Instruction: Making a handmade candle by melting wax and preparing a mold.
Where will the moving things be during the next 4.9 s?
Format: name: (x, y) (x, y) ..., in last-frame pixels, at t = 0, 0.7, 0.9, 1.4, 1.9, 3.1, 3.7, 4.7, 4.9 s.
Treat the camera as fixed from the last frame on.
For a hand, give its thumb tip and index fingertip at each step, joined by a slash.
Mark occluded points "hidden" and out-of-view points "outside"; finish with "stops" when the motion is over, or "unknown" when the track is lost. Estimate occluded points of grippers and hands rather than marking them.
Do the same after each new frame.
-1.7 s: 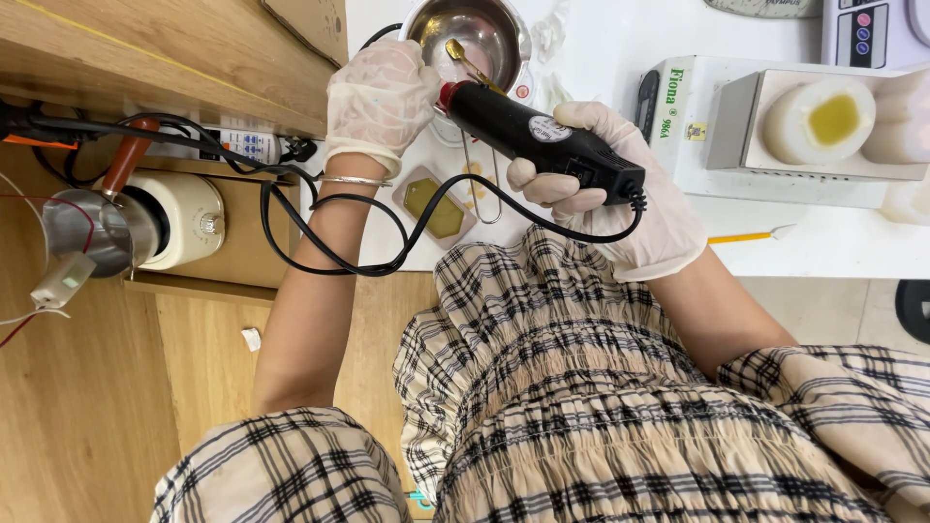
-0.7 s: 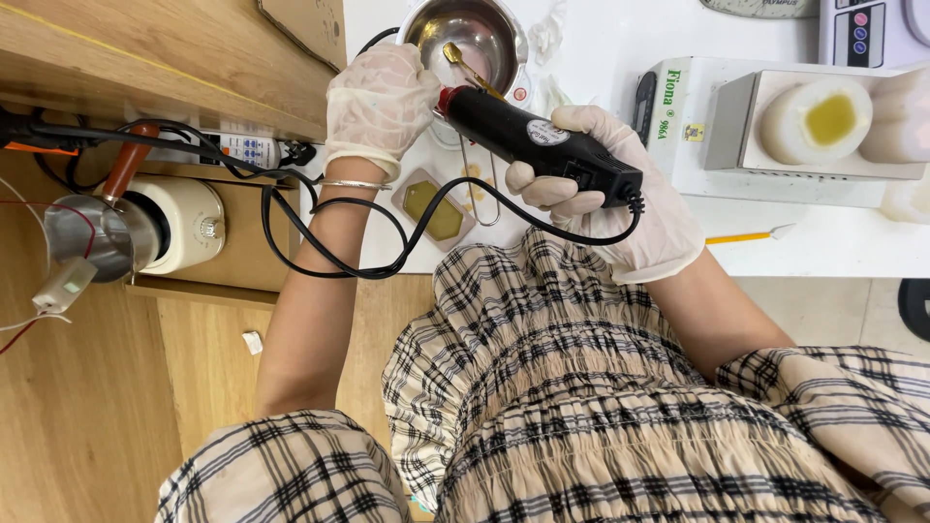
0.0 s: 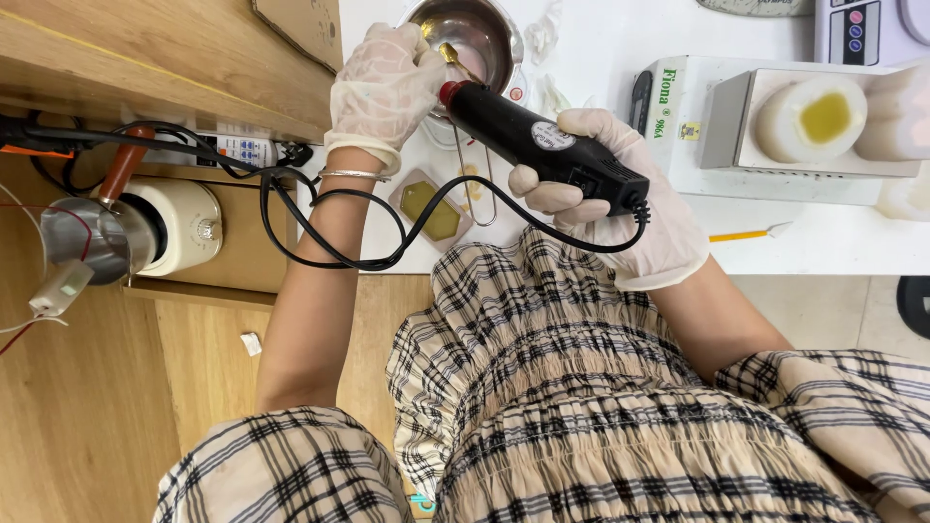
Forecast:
black heat gun with red nozzle: (542, 145) (556, 148) (556, 147) (549, 146) (545, 140) (519, 129) stops
pink wax piece: hidden (466, 65) (442, 67) (445, 63) (431, 73) (418, 70) stops
left hand: (430, 58)/(419, 61) (462, 27)/(451, 45) (448, 30)/(445, 48) (447, 53)/(441, 49) (437, 55)/(421, 34) (401, 62)/(384, 56) (405, 60)/(386, 58) stops
right hand: (572, 117)/(496, 138) (586, 122)/(509, 141) (585, 121)/(506, 136) (578, 117)/(512, 140) (576, 112)/(499, 131) (544, 100)/(479, 126) (544, 100)/(477, 125) (543, 99)/(474, 121) (544, 98)/(472, 119)

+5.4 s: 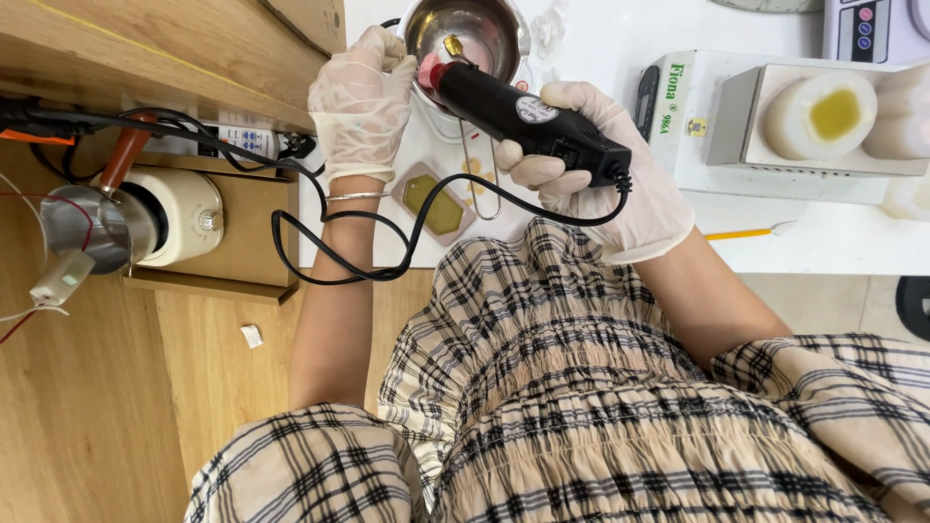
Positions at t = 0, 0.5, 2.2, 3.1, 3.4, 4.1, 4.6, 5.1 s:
left hand: (417, 59)/(395, 57) (416, 57)/(394, 58) (417, 55)/(396, 56) (418, 57)/(397, 55) (414, 52)/(393, 51) (408, 40)/(388, 36) (406, 42)/(389, 38) (408, 45)/(390, 44)
right hand: (554, 89)/(490, 116) (555, 88)/(484, 116) (557, 90)/(483, 113) (556, 91)/(486, 114) (559, 89)/(484, 110) (561, 67)/(483, 95) stops

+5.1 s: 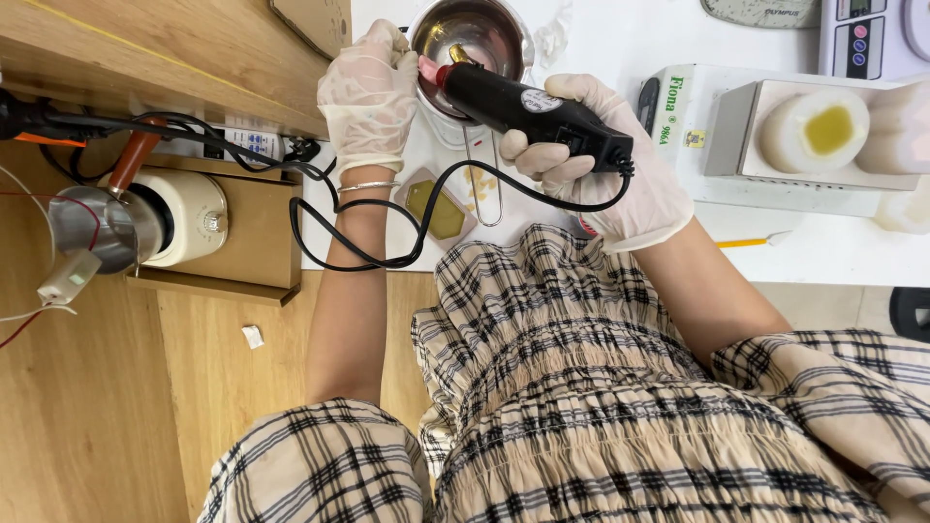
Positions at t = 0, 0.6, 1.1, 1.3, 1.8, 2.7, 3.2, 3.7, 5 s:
black heat gun with red nozzle: (533, 115) (533, 114) (532, 114) (532, 114) (531, 116) (532, 124) (535, 127) (536, 127) (547, 128)
left hand: (415, 53)/(397, 52) (415, 56)/(397, 53) (418, 57)/(400, 54) (422, 57)/(406, 54) (427, 59)/(411, 55) (426, 59)/(410, 53) (429, 58)/(412, 53) (428, 57)/(413, 54) (434, 50)/(418, 44)
right hand: (559, 81)/(486, 107) (560, 82)/(483, 106) (557, 82)/(485, 108) (557, 85)/(485, 107) (555, 86)/(482, 106) (554, 94)/(491, 110) (556, 98)/(496, 120) (558, 100)/(498, 120) (574, 98)/(505, 118)

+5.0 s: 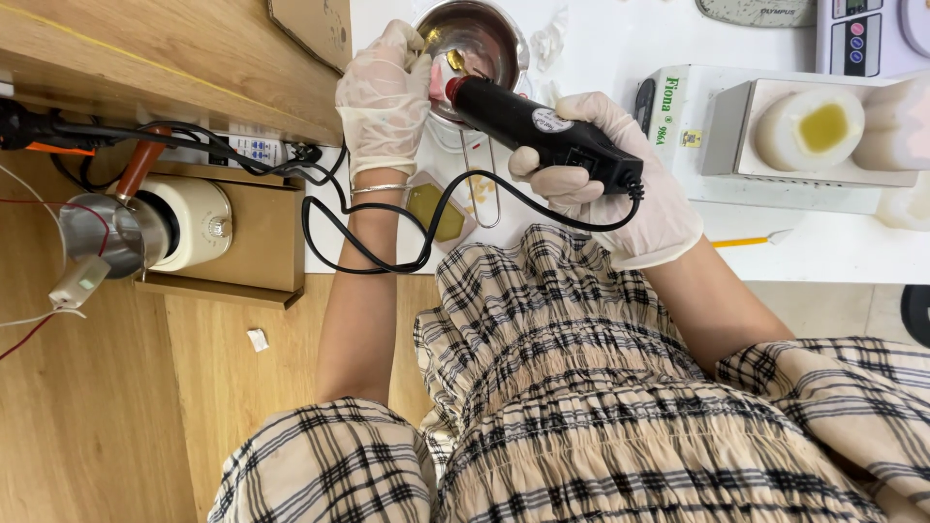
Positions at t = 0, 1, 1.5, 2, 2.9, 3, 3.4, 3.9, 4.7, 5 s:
black heat gun with red nozzle: (542, 132) (541, 132) (541, 130) (530, 132) (533, 135) (533, 136) (534, 136) (535, 141) (538, 179) (547, 183)
left hand: (430, 55)/(415, 50) (436, 55)/(410, 64) (432, 49)/(407, 63) (422, 60)/(397, 72) stops
right hand: (568, 102)/(501, 123) (567, 103)/(493, 118) (569, 102)/(496, 118) (556, 102)/(489, 121) (557, 106)/(489, 127) (557, 107)/(491, 129) (557, 106)/(493, 128) (559, 111)/(511, 142) (563, 172)/(526, 202) (568, 177)/(527, 201)

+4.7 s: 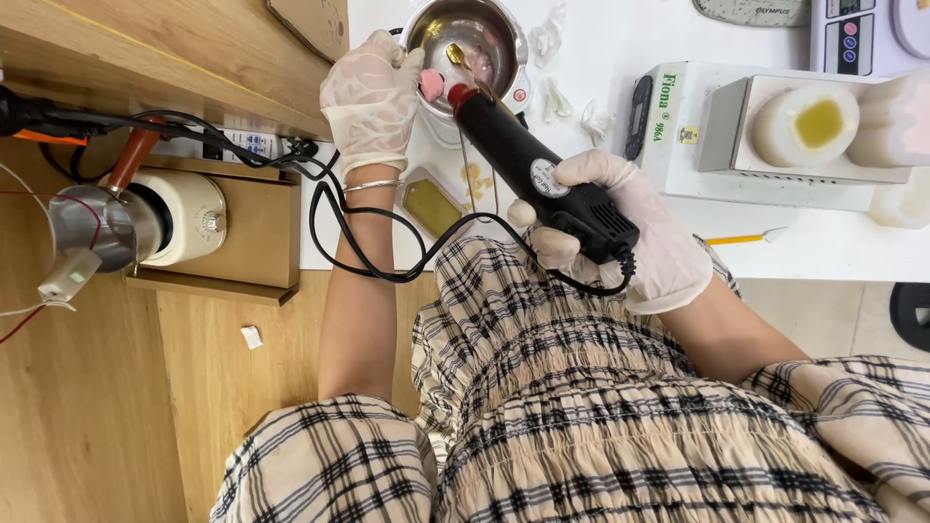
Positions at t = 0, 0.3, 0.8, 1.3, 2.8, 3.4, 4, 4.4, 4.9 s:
black heat gun with red nozzle: (538, 174) (546, 180) (537, 219) (545, 238) (409, 293) (387, 294) (370, 302) (361, 272) (317, 310)
pink wax piece: (432, 84) (432, 83) (430, 79) (430, 71) (466, 54) stops
left hand: (421, 53)/(396, 66) (421, 52)/(395, 64) (416, 48)/(393, 59) (418, 35)/(397, 49) (271, 347)/(293, 362) (74, 183)/outside (0, 19)/outside unknown
right hand: (564, 167)/(525, 198) (568, 173)/(526, 197) (568, 226)/(562, 286) (588, 245)/(598, 316) (443, 298)/(373, 324) (395, 323)/(392, 328) (358, 327)/(376, 330) (379, 342)/(380, 273) (352, 355)/(349, 287)

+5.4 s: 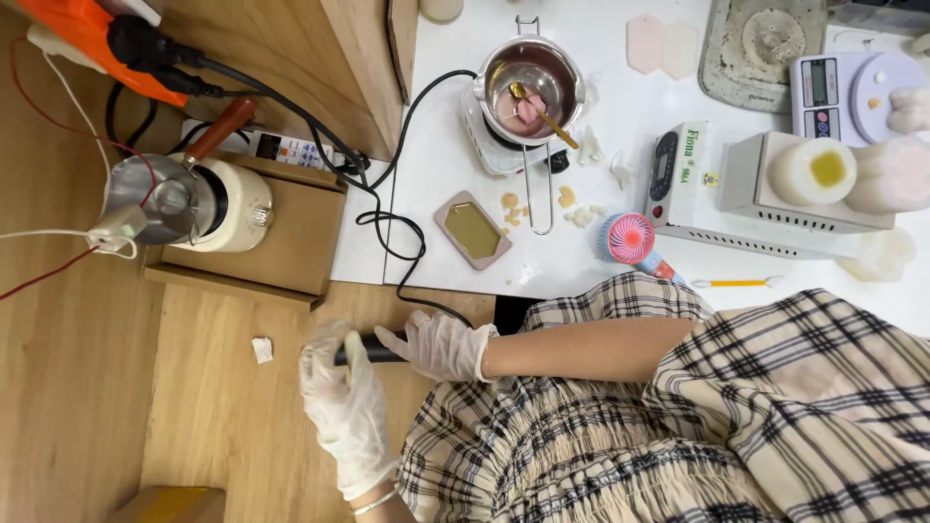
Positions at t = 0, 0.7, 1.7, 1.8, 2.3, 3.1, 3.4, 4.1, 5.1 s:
black heat gun with red nozzle: (384, 347) (409, 347) stops
gold spoon: (545, 118) (562, 121) (585, 99) (583, 95) (574, 91) (564, 89) (564, 99) (568, 97) (570, 90)
left hand: (356, 338)/(351, 326) (523, 235)/(483, 203) (567, 266)/(528, 241) (570, 268)/(531, 242) (559, 281)/(516, 273) (568, 276)/(531, 265) (571, 276)/(538, 253) (566, 279)/(530, 265) (561, 278)/(532, 262)
right hand: (423, 333)/(379, 324) (590, 179)/(583, 120) (611, 86)/(598, 86) (609, 88)/(597, 86) (593, 84)/(582, 85) (591, 79)/(578, 82) (587, 90)/(577, 92) stops

